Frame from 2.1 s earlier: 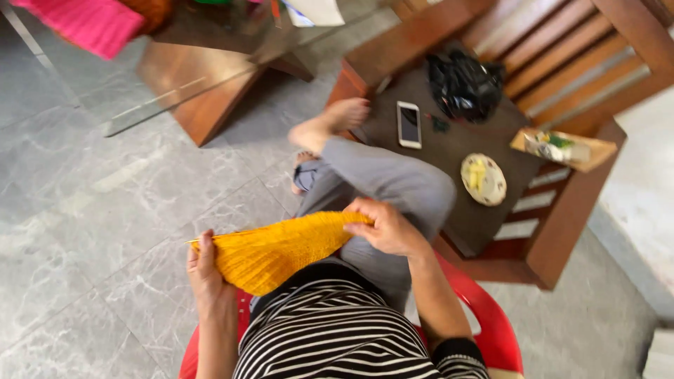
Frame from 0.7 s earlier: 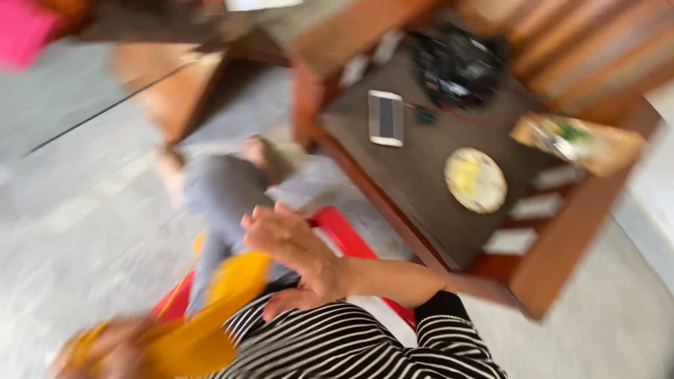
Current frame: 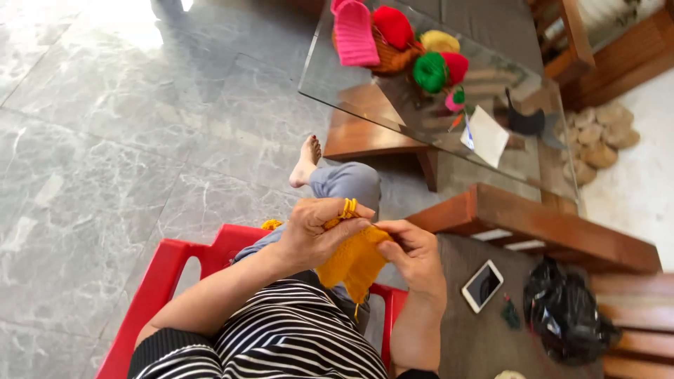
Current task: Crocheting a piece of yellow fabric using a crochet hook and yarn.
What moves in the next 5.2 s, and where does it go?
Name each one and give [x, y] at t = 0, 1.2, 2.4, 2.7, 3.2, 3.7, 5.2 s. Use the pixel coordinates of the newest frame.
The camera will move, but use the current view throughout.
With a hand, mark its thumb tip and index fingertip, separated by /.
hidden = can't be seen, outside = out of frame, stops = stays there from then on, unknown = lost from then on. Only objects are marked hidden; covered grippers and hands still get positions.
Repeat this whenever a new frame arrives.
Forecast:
yellow crocheted fabric: [354, 258] [398, 274] [390, 284] [385, 279] [376, 274] [378, 278] [374, 262]
orange crochet hook: hidden [464, 251] [448, 239] [442, 235] [431, 283] [444, 247] [416, 264]
left hand: [367, 221]/[367, 217] [408, 255]/[383, 163] [371, 205]/[363, 194] [372, 210]/[387, 168] [402, 250]/[395, 173] [381, 216]/[371, 223] [399, 236]/[399, 193]
right hand: [380, 242]/[378, 225] [468, 247]/[456, 245] [457, 234]/[446, 234] [448, 231]/[438, 231] [430, 270]/[431, 271] [456, 244]/[446, 240] [405, 255]/[405, 252]

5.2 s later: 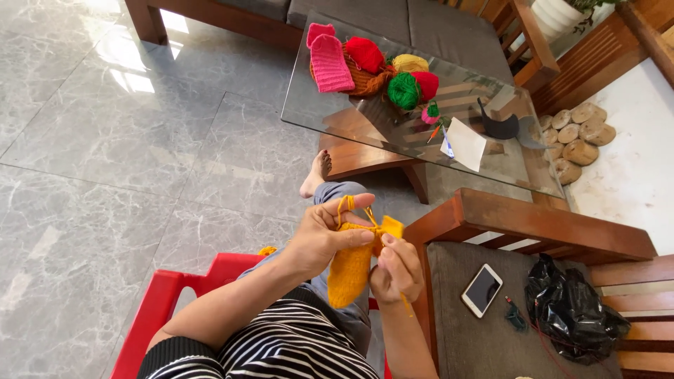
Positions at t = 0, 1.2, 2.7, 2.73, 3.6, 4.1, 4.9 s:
yellow crocheted fabric: [352, 266] [352, 279] [355, 281] [356, 283] [362, 283] [367, 278] [345, 283]
orange crochet hook: [392, 263] [421, 245] [424, 253] [425, 250] [426, 280] [430, 263] [441, 260]
left hand: [373, 239]/[370, 199] [366, 251]/[371, 222] [374, 250]/[379, 232] [371, 247]/[378, 235] [388, 251]/[393, 217] [393, 246]/[387, 202] [376, 255]/[377, 249]
right hand: [380, 256]/[380, 253] [423, 243]/[414, 241] [412, 249]/[407, 243] [416, 247]/[409, 242] [408, 261]/[410, 256] [418, 251]/[414, 244] [441, 257]/[433, 258]

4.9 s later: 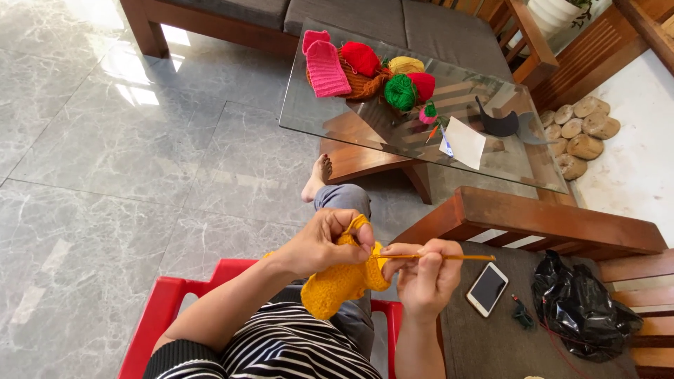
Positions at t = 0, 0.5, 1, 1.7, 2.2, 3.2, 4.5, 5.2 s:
yellow crocheted fabric: [339, 282] [355, 279] [347, 277] [341, 275] [324, 282] [314, 296] [338, 281] [344, 279]
orange crochet hook: [434, 257] [424, 258] [409, 266] [411, 282] [420, 290] [423, 296] [436, 240] [397, 243]
left hand: [369, 253]/[369, 247] [376, 249]/[372, 198] [373, 248]/[352, 172] [364, 237]/[359, 179] [355, 250]/[369, 215] [347, 276]/[389, 245] [368, 250]/[370, 235] [366, 240]/[371, 230]
right hand: [433, 254]/[425, 255] [408, 250]/[401, 246] [392, 251]/[386, 248] [402, 267]/[399, 262] [414, 284]/[408, 280] [419, 298]/[411, 294] [441, 239]/[431, 235] [375, 238]/[371, 226]

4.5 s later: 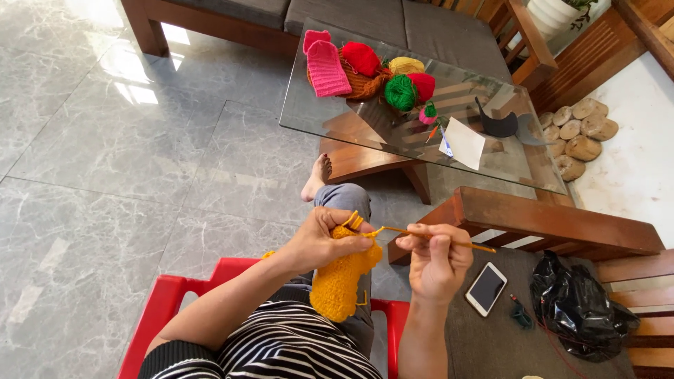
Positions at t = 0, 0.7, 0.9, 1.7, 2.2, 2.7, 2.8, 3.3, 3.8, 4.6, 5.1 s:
yellow crocheted fabric: [340, 278] [346, 276] [347, 272] [344, 274] [343, 272] [347, 273] [346, 274] [349, 274] [346, 275] [344, 272] [350, 267]
orange crochet hook: [438, 238] [399, 241] [385, 247] [398, 248] [407, 248] [377, 242] [377, 237] [385, 238] [384, 236] [398, 246] [396, 243]
left hand: [370, 247]/[372, 232] [368, 238]/[372, 228] [363, 237]/[368, 227] [365, 247]/[363, 225] [364, 246]/[355, 223] [365, 243]/[362, 218] [364, 243]/[362, 218] [363, 243]/[364, 224] [364, 242]/[367, 223] [362, 237]/[361, 213] [347, 219]/[342, 223]
right hand: [442, 237]/[433, 233] [377, 235]/[373, 224] [376, 233]/[371, 229] [370, 237]/[367, 231] [387, 231]/[386, 233] [377, 235]/[370, 231] [380, 234]/[372, 231] [377, 236]/[370, 236] [382, 234]/[378, 236] [374, 239]/[377, 228] [367, 238]/[369, 240]

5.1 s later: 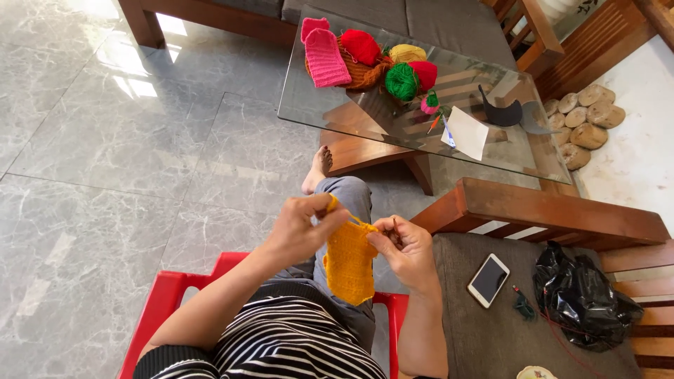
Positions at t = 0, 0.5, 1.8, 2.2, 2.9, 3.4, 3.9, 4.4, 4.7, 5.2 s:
yellow crocheted fabric: [350, 263] [348, 262] [348, 264] [349, 267] [348, 267] [343, 265] [341, 268] [341, 267] [346, 257] [365, 214]
orange crochet hook: [396, 238] [392, 238] [391, 241] [393, 238] [397, 233] [434, 225] [420, 237] [400, 227] [390, 213] [405, 170]
left hand: [346, 214]/[341, 218] [327, 185]/[343, 193] [352, 215]/[326, 163] [364, 240]/[341, 174] [363, 236]/[359, 187] [359, 226]/[359, 211] [355, 229]/[355, 215] [357, 230]/[357, 205] [363, 221]/[343, 159] [342, 155]/[336, 151]
right hand: [367, 233]/[368, 235] [364, 236]/[365, 238] [373, 229]/[365, 234] [378, 227]/[369, 229] [378, 230]/[376, 224] [434, 226]/[404, 230] [441, 237]/[409, 235] [389, 224]/[387, 225] [392, 208]/[385, 213] [411, 164]/[401, 172]

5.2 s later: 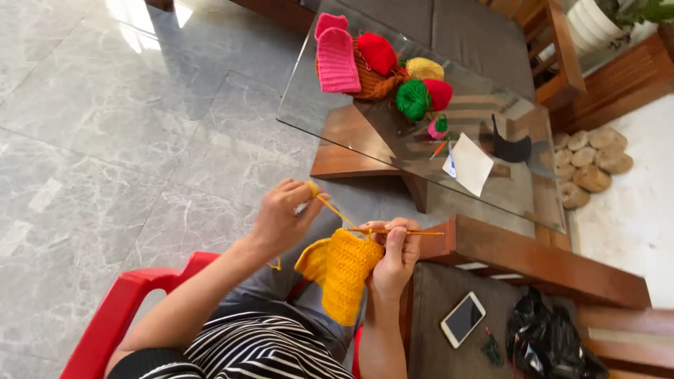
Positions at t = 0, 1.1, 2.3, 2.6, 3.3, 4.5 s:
yellow crocheted fabric: [342, 273] [181, 143] [220, 177] [202, 174] [186, 166] [174, 163]
orange crochet hook: [395, 232] [211, 79] [237, 118] [231, 117] [228, 125] [226, 129]
left hand: [329, 203]/[323, 198] [107, 8]/[98, 17] [178, 121]/[168, 139] [207, 141]/[193, 87] [189, 127]/[178, 89] [177, 120]/[174, 101]
right hand: [402, 227]/[390, 232] [200, 73]/[198, 79] [238, 109]/[233, 120] [243, 109]/[235, 116] [225, 123]/[224, 121] [210, 130]/[206, 123]

